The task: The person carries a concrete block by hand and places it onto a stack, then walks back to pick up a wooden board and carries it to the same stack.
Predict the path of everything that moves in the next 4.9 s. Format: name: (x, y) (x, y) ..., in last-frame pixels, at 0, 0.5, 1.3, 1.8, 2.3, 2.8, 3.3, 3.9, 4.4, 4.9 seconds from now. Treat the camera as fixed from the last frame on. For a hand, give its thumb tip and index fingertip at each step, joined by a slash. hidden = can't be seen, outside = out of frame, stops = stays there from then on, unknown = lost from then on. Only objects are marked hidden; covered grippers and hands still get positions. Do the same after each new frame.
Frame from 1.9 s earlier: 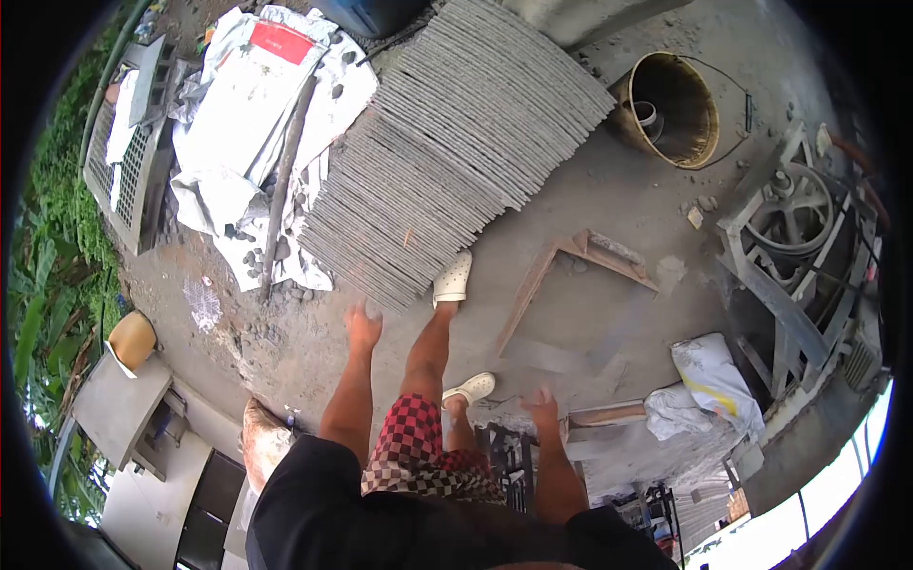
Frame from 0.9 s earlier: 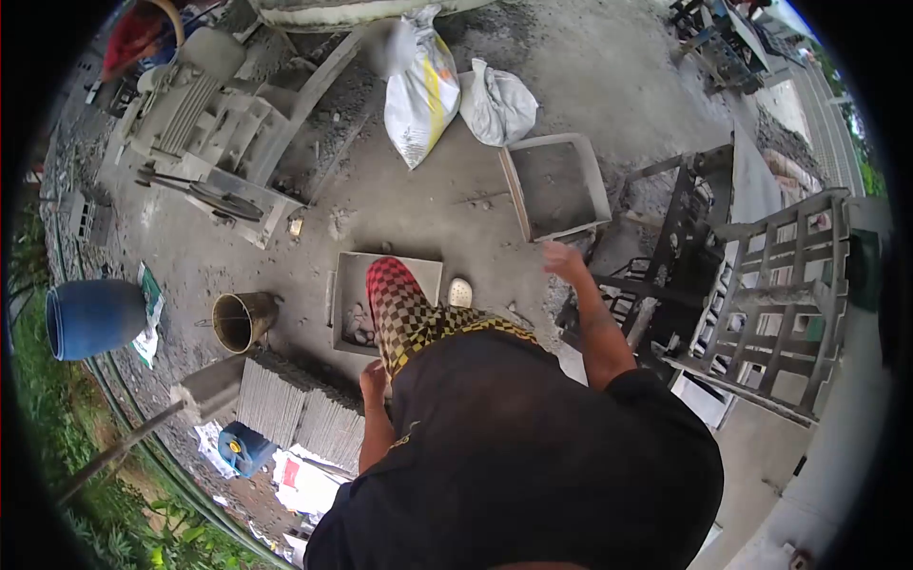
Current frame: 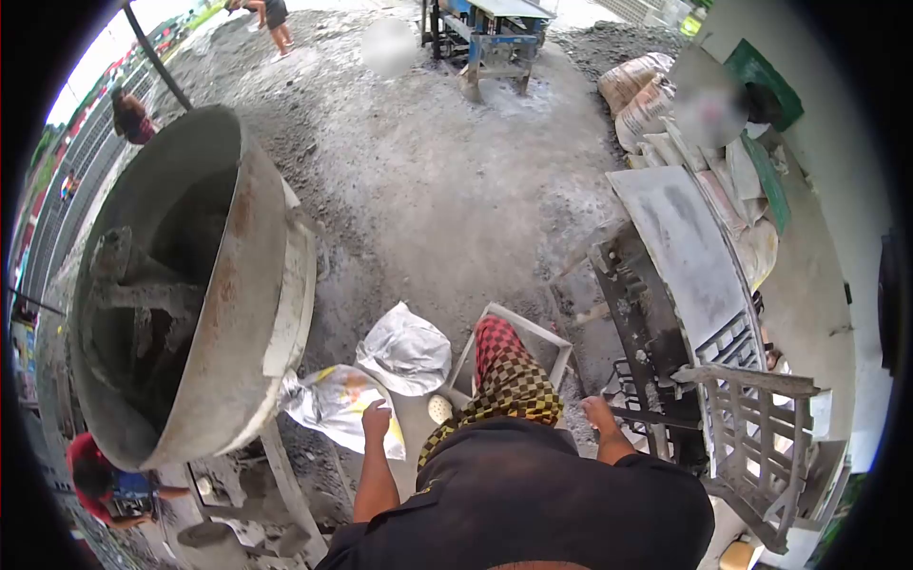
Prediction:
left hand: (388, 411)/(384, 402) (409, 233)/(407, 233) (471, 144)/(470, 146) (526, 67)/(526, 68) (580, 64)/(582, 67) (588, 35)/(589, 37) (572, 28)/(571, 30) (554, 7)/(554, 9) (546, 2)/(545, 3) outside/(539, 1)
right hand: (582, 403)/(581, 407) (544, 253)/(547, 272) (591, 123)/(590, 127) (592, 126)/(588, 133) (626, 62)/(626, 66) (620, 66)/(619, 69) (626, 47)/(625, 50) (599, 25)/(599, 28) (588, 11)/(588, 14) (572, 0)/(572, 2)

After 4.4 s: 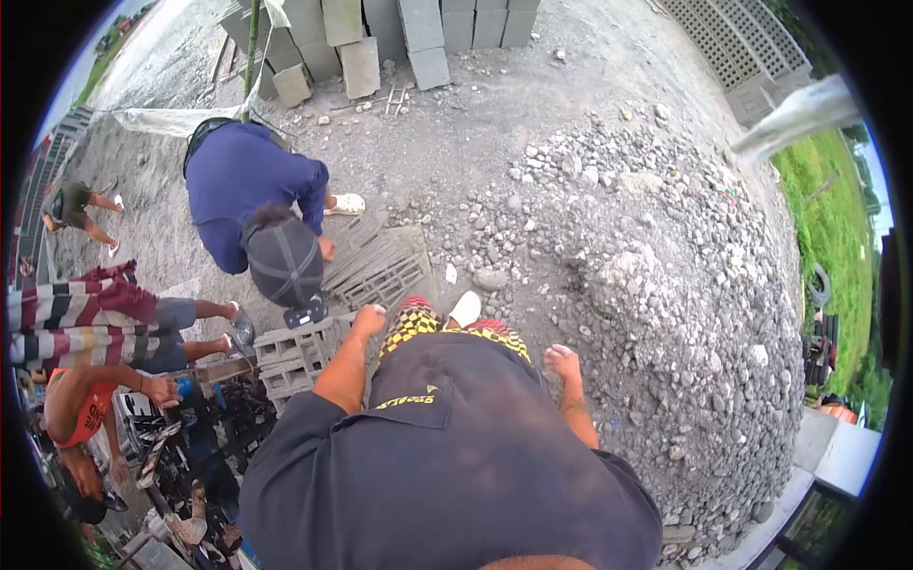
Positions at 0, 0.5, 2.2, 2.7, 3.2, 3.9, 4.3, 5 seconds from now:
left hand: (384, 312)/(385, 306) (418, 199)/(413, 201) outside outside outside outside outside outside
right hand: (548, 349)/(551, 346) (557, 179)/(561, 176) (632, 62)/(632, 63) (657, 3)/(659, 5) (656, 12)/(657, 14) outside outside outside

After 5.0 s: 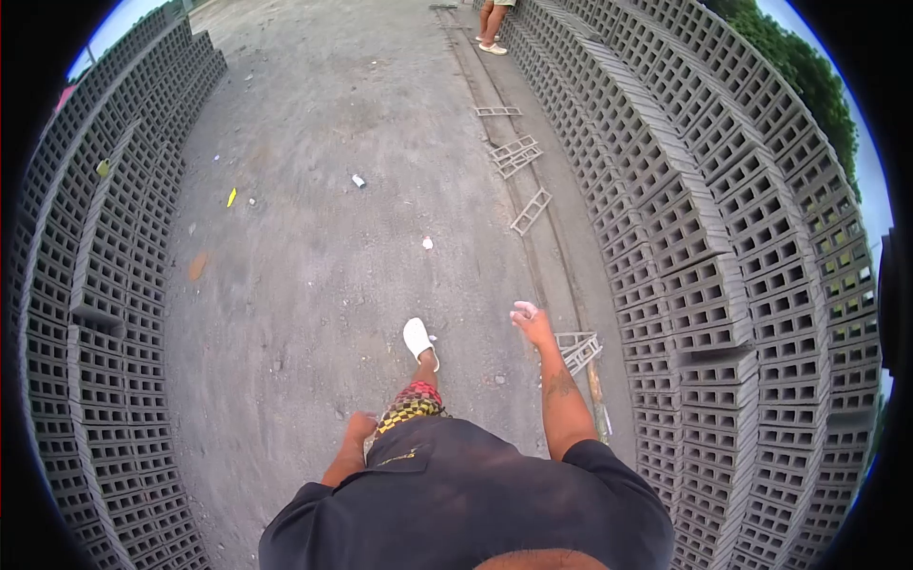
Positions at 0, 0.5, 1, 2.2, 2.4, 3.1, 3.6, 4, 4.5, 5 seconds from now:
bundle of thin gray ladder-shaped boards: hidden hidden hidden (576, 20) (576, 20) (583, 29) (581, 31) (577, 30) (569, 26) (507, 26)
left hand: (373, 422)/(374, 415) (360, 229)/(360, 228) (389, 139)/(388, 142) (456, 31)/(452, 33) (493, 23)/(489, 26) (576, 19)/(572, 22) (572, 20)/(572, 21) (565, 21)/(569, 21) (563, 17)/(567, 20) (531, 24)/(532, 28)
right hand: (512, 318)/(517, 308) (529, 296)/(529, 298) (504, 132)/(506, 136) (525, 43)/(527, 49) (552, 28)/(552, 34) (597, 34)/(597, 44) (592, 40)/(592, 43) (586, 36)/(590, 39) (570, 27)/(575, 32) (485, 21)/(480, 29)

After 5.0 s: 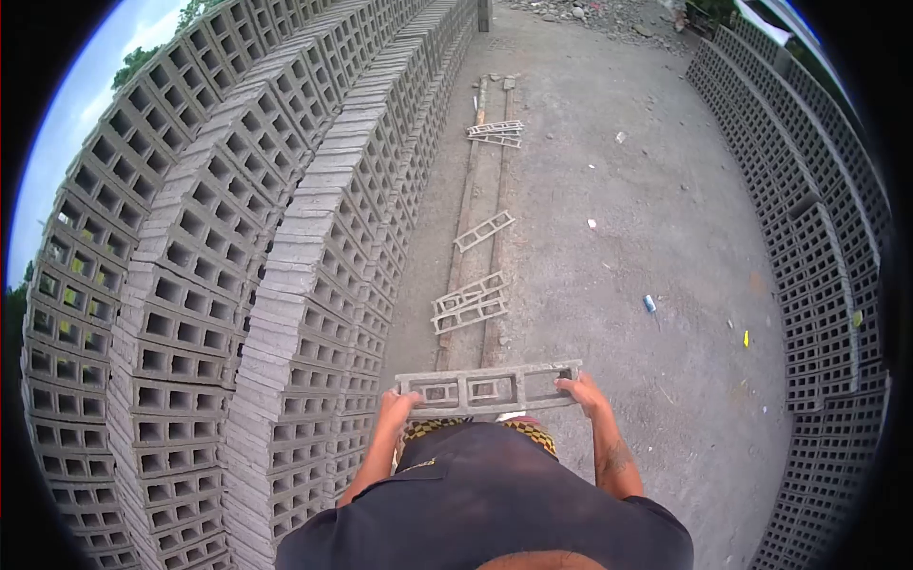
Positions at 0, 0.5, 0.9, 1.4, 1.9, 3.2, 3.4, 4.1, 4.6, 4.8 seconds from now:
bundle of thin gray ladder-shaped boards: (489, 389) (624, 304) (642, 192) (648, 109) (613, 60) (623, 15) (632, 16) (647, 13) (662, 14) (668, 16)
left hand: (415, 397)/(414, 391) (561, 283)/(557, 285) (592, 170)/(588, 173) (611, 100)/(607, 101) (585, 56)/(582, 57) (606, 11)/(605, 11) (613, 11)/(613, 12) (633, 9)/(632, 9) (650, 9)/(649, 10) (657, 11)/(656, 11)
right hand: (555, 383)/(559, 379) (682, 326)/(678, 325) (690, 215)/(685, 219) (680, 115)/(681, 124) (644, 57)/(638, 68) (644, 17)/(641, 22) (653, 19)/(649, 22) (663, 16)/(661, 19) (678, 19)/(675, 21) (683, 21)/(680, 22)

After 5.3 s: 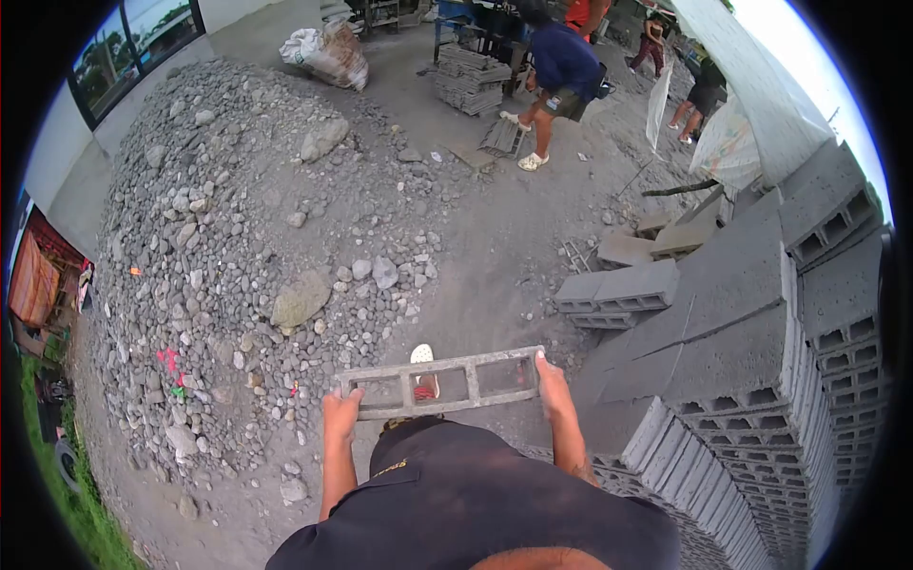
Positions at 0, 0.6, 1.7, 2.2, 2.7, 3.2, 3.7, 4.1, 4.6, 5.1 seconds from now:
bundle of thin gray ladder-shaped boards: (441, 385) (504, 161) (446, 50) (421, 18) (392, 12) (389, 1) outside outside outside outside
left hand: (359, 389)/(358, 384) (448, 155)/(442, 158) (419, 48)/(417, 51) (401, 23)/(400, 26) (371, 17)/(371, 19) (368, 7)/(367, 8) outside outside outside outside
right hand: (541, 354)/(524, 364) (575, 156)/(561, 170) (479, 43)/(479, 55) (441, 8)/(442, 17) (416, 3)/(416, 10) outside outside outside outside outside

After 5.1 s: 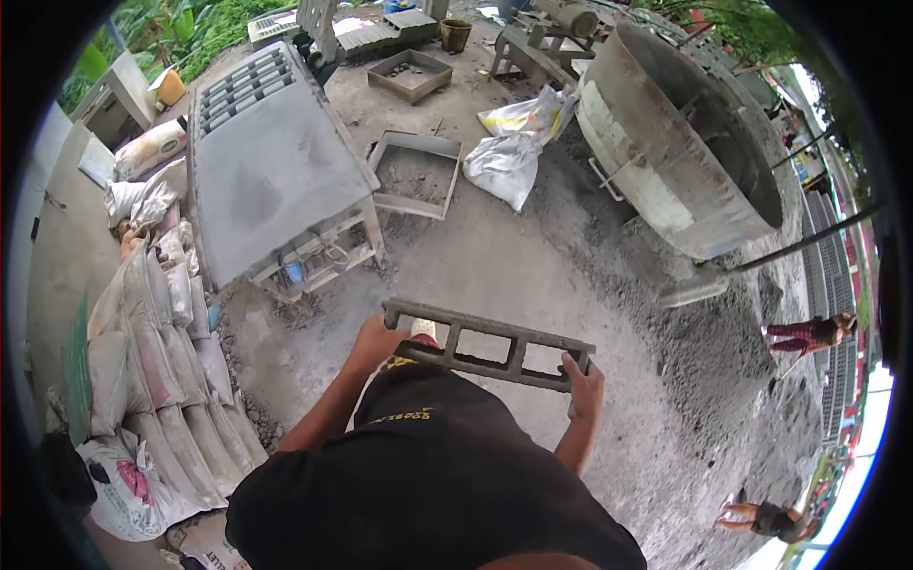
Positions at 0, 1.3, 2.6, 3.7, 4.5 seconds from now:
bundle of thin gray ladder-shaped boards: (485, 345) (450, 45) (377, 5) (366, 18) (377, 33)
left hand: (404, 334)/(400, 329) (408, 41)/(401, 49) (347, 4)/(345, 7) (356, 14)/(355, 16) (354, 32)/(352, 28)
right hand: (569, 357)/(569, 358) (486, 16)/(487, 21) outside (375, 15)/(380, 21) (376, 57)/(385, 67)

